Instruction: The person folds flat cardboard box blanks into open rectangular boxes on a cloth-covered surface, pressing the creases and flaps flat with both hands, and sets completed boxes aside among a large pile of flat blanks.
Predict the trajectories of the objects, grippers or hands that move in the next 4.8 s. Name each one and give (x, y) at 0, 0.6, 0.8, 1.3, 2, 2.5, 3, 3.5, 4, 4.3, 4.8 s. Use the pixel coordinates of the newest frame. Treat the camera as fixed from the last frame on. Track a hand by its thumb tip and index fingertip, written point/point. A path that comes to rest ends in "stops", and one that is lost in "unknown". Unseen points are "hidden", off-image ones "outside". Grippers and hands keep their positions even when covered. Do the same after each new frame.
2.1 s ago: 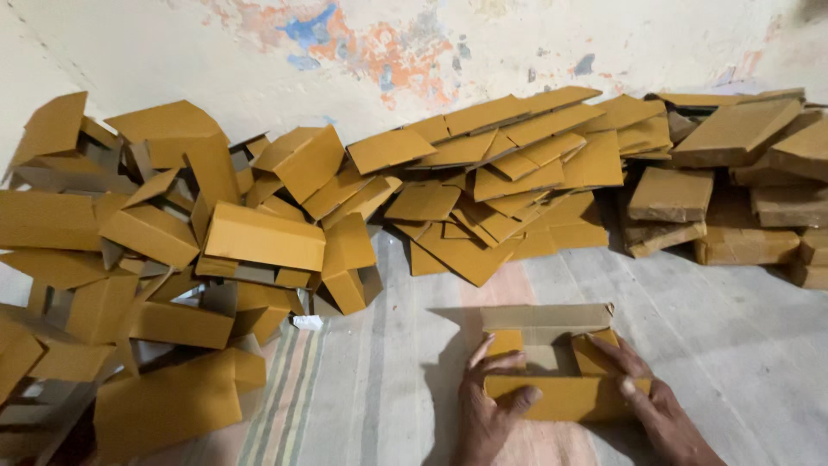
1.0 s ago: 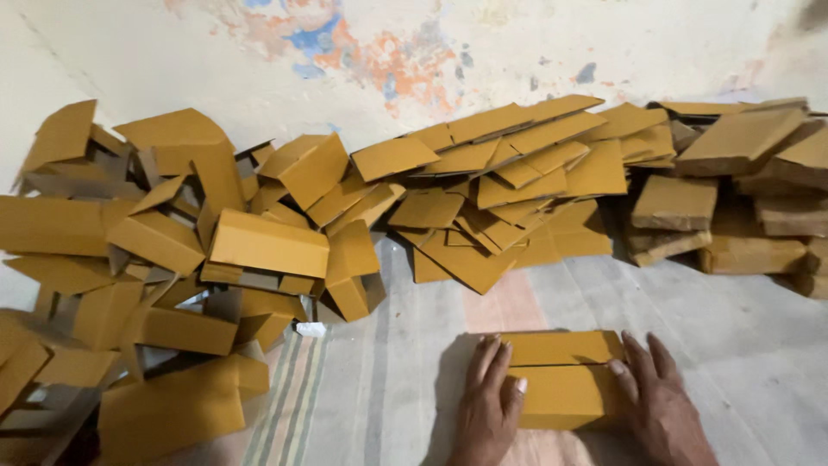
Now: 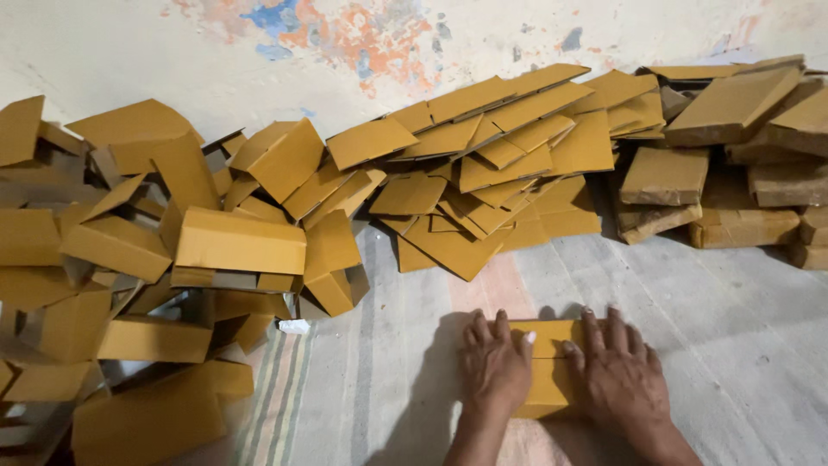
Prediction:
left hand: (527, 334)/(496, 313) (529, 341)/(504, 330) (525, 337)/(498, 331) (518, 337)/(496, 335) (527, 341)/(495, 315) (482, 341)/(463, 324) (563, 329)/(543, 302) (551, 320)/(524, 299) (511, 321)/(483, 300) (562, 317)/(540, 310) (560, 328)/(556, 321)
right hand: (569, 347)/(590, 307) (571, 325)/(581, 320) (540, 331)/(584, 311) (564, 327)/(585, 318) (542, 332)/(575, 296) (491, 340)/(499, 301) (574, 328)/(590, 294) (574, 329)/(591, 297) (572, 327)/(592, 297) (579, 327)/(594, 298) (572, 327)/(591, 311)

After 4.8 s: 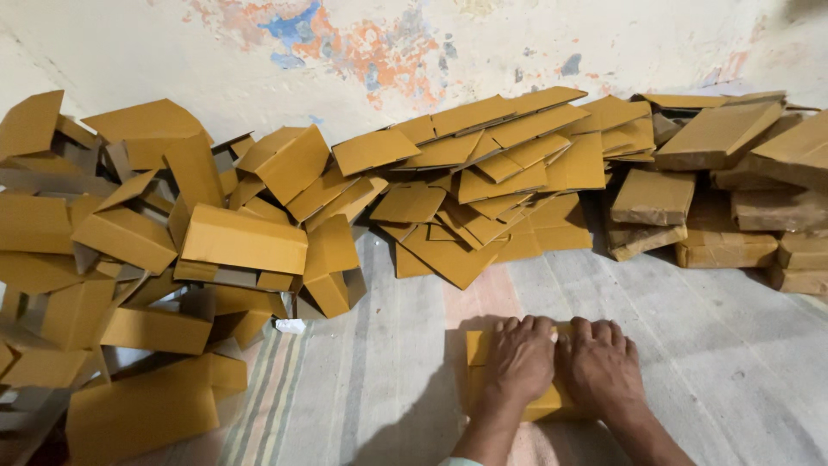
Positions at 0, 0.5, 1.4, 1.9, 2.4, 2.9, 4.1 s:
left hand: (549, 338)/(545, 331) (494, 337)/(494, 320) (503, 339)/(496, 333) (498, 336)/(493, 326) (528, 375)/(515, 336) (534, 427)/(510, 337) (488, 349)/(460, 327)
right hand: (560, 338)/(579, 323) (506, 343)/(506, 331) (555, 327)/(558, 325) (539, 334)/(548, 322) (542, 368)/(541, 321) (531, 414)/(535, 328) (576, 343)/(611, 318)

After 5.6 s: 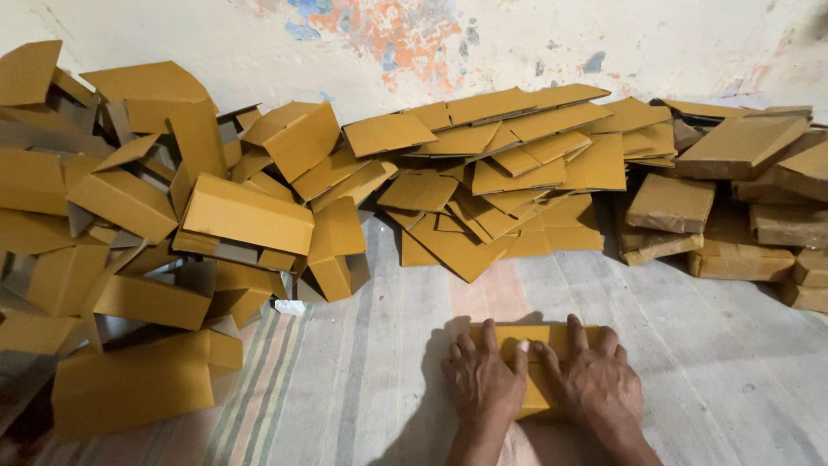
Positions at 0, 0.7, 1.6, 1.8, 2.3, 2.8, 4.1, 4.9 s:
small brown cardboard box: (540, 368) (541, 366) (530, 347) (545, 366) (543, 365) (541, 368) stops
right hand: (547, 350)/(580, 321) (549, 346)/(581, 327) (547, 338)/(569, 319) (570, 340)/(581, 326) (564, 337)/(585, 328) (553, 368)/(556, 345) (557, 339)/(576, 329) (539, 344)/(578, 333)

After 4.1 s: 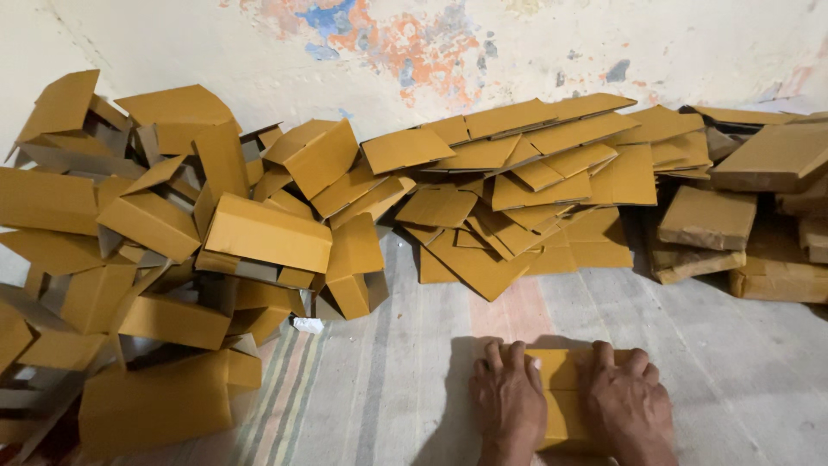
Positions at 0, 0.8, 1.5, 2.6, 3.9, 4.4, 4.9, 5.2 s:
left hand: (537, 365)/(516, 346) (537, 365)/(513, 348) (512, 359)/(503, 335) (573, 448)/(557, 380) (555, 357)/(517, 330) (547, 365)/(529, 350) (541, 352)/(526, 350) (553, 358)/(536, 347)
right hand: (584, 362)/(604, 352) (564, 367)/(606, 356) (524, 377)/(525, 353) (570, 443)/(583, 353) (616, 409)/(597, 357) (592, 384)/(602, 363) (558, 348)/(560, 345) (598, 378)/(601, 344)

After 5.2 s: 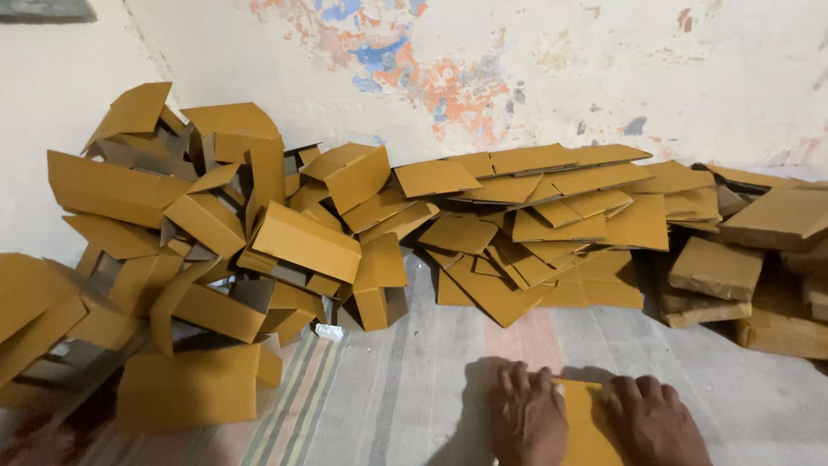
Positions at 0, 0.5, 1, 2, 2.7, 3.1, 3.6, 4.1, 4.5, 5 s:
left hand: (561, 388)/(543, 377) (582, 462)/(569, 395) (562, 427)/(549, 385) (560, 394)/(533, 372) (560, 397)/(535, 374) (553, 393)/(535, 378) (548, 398)/(531, 382) (546, 399)/(529, 383) (549, 396)/(527, 383) (542, 399)/(522, 374)
right hand: (603, 414)/(607, 381) (577, 431)/(580, 384) (596, 437)/(597, 389) (575, 403)/(608, 378) (595, 401)/(611, 380) (589, 402)/(612, 381) (588, 401)/(607, 385) (586, 402)/(607, 391) (577, 406)/(610, 379) (592, 406)/(613, 377)

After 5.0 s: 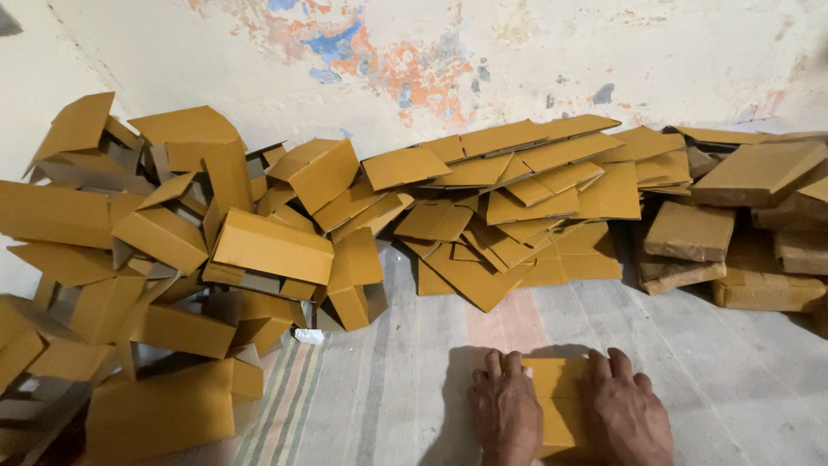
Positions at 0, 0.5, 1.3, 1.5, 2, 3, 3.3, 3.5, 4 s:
small brown cardboard box: (561, 404) (564, 405) (560, 405) (559, 405) (559, 406) (570, 402) (569, 393) (544, 374) hidden
left hand: (530, 379)/(510, 357) (540, 375)/(502, 355) (538, 373)/(501, 356) (541, 375)/(504, 360) (531, 369)/(504, 359) (550, 385)/(506, 353) (512, 382)/(478, 353) (480, 375)/(461, 363) (507, 401)/(497, 406)
right hand: (581, 381)/(600, 350) (582, 382)/(600, 348) (572, 382)/(598, 352) (563, 383)/(598, 349) (564, 387)/(591, 355) (592, 380)/(635, 363) (610, 384)/(627, 347) (596, 382)/(600, 358) (477, 399)/(465, 385)

